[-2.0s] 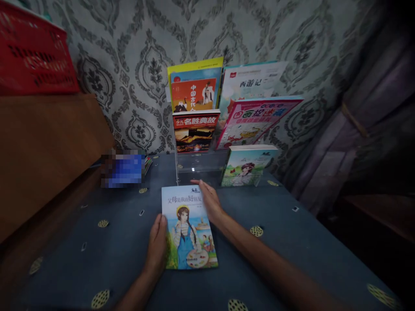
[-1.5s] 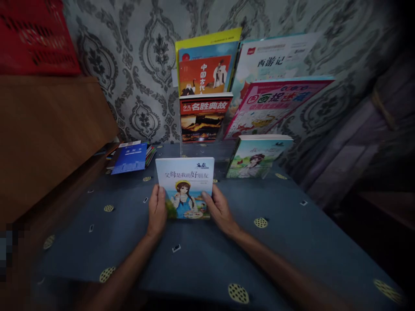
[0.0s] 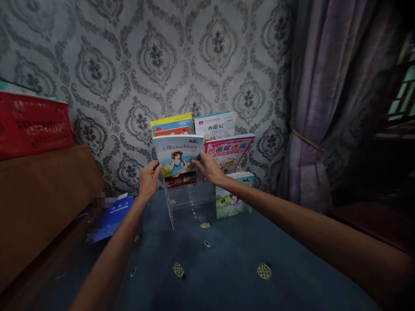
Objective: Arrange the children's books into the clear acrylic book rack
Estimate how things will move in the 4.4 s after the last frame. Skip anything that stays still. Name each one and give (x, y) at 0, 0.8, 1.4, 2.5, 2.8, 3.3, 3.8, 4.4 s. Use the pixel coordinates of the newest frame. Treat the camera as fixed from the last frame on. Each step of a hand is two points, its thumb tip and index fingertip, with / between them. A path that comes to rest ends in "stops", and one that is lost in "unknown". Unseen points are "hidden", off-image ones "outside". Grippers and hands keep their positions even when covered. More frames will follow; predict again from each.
light blue book with girl in straw hat: (179, 156) (178, 168) stops
left hand: (162, 164)/(164, 169) (165, 174)/(164, 171) (165, 171)/(163, 168) (163, 172)/(162, 167) (164, 172)/(163, 167) (163, 172)/(162, 167) (164, 185)/(163, 173) (118, 234)/(122, 214)
right hand: (192, 161)/(190, 156) (193, 167)/(193, 167) (195, 170)/(193, 166) (195, 172)/(192, 166) (195, 171)/(193, 166) (195, 173)/(192, 166) (191, 173)/(191, 166) (187, 198)/(183, 185)

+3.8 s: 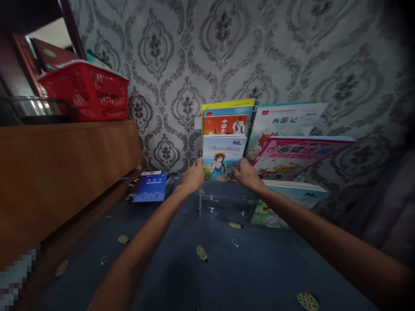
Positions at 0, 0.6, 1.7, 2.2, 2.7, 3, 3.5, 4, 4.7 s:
thin dark blue booklet: (151, 187) (152, 185) (176, 213) (179, 240) (179, 243) (180, 244) (180, 237) (181, 232) (184, 237)
left hand: (203, 173)/(204, 160) (154, 203)/(158, 188) (173, 231)/(178, 224) (182, 227)/(184, 215) (172, 217)/(177, 209) (172, 217)/(175, 209) (172, 217)/(176, 210) (179, 240)/(184, 229) (179, 244)/(182, 233)
right hand: (235, 168)/(236, 160) (228, 192)/(225, 178) (187, 217)/(185, 219) (194, 242)/(190, 230) (177, 230)/(176, 221) (181, 222)/(184, 211) (180, 258)/(182, 234) (184, 253)/(180, 239) (215, 176)/(210, 168)

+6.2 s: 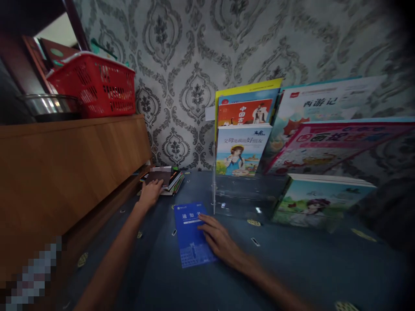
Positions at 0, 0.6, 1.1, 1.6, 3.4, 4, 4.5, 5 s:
dark brown book with white barcode strip: (158, 177) (159, 176) (160, 177) (160, 177) (161, 180) (169, 216) (178, 240) (180, 240)
left hand: (162, 188)/(163, 181) (163, 184)/(160, 183) (171, 188)/(164, 184) (167, 182)/(164, 182) (151, 186)/(149, 189) (157, 227)/(153, 220) (214, 176)/(231, 166) (221, 170)/(235, 159)

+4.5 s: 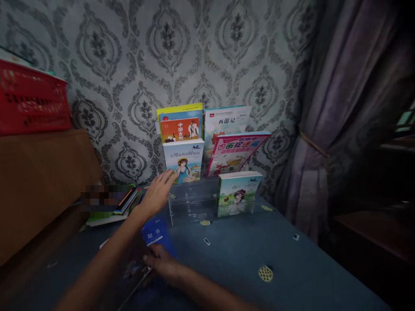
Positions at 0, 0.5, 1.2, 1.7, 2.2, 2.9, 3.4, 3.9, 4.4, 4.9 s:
dark brown book with white barcode strip: (128, 272) (132, 271) (126, 263) (123, 264) (137, 278) (132, 279) (140, 283) (156, 252) (176, 204) (182, 193)
left hand: (163, 187)/(177, 175) (170, 180)/(181, 168) (120, 242)/(121, 229) (106, 258)/(104, 250) (118, 268)/(116, 257) (117, 268)/(115, 256) (118, 264)/(115, 252) (147, 294)/(140, 271) unknown
right hand: (140, 257)/(134, 253) (140, 254)/(137, 252) (137, 255)/(136, 254) (136, 263)/(135, 260) (121, 270)/(119, 251) (131, 292)/(140, 257) (149, 262)/(152, 241) (167, 237)/(166, 225) (187, 194)/(185, 189) (190, 183)/(189, 177)

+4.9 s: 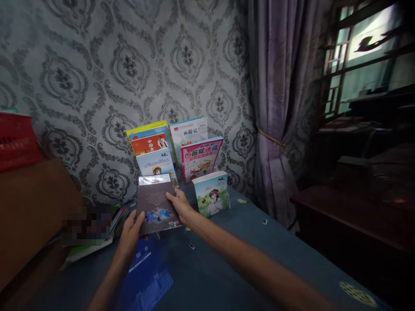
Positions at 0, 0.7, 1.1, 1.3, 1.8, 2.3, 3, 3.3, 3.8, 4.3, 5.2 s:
dark brown book with white barcode strip: (158, 205) (158, 208) (159, 188) (156, 168) (159, 177) (157, 176) (174, 178) (191, 176) (206, 172) stops
right hand: (165, 193)/(164, 188) (166, 197)/(166, 194) (167, 182)/(167, 177) (165, 167)/(166, 161) (167, 175)/(168, 170) (166, 176)/(166, 171) (184, 175)/(181, 170) (198, 172)/(198, 168) (211, 157)/(211, 167) (216, 156)/(213, 168) (221, 151)/(214, 163)

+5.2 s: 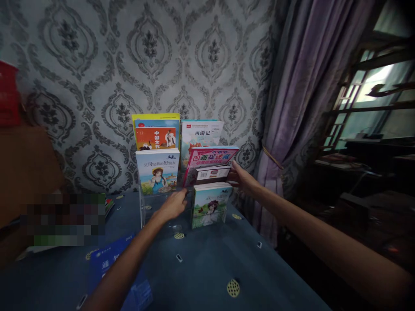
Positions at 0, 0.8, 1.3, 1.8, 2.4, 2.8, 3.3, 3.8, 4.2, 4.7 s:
black book with colorful pictures: (68, 214) (68, 214) (68, 214) (68, 213) (69, 216) (72, 223) (73, 225) (91, 245) (101, 265) (112, 288)
right hand: (231, 160)/(220, 171) (155, 266)/(148, 265) (132, 295)/(126, 295) (133, 295)/(127, 293) (132, 295)/(127, 296) (132, 295)/(125, 294) (133, 295)/(126, 294) (130, 294)/(125, 288) (131, 281)/(127, 269) (143, 261)/(150, 284)

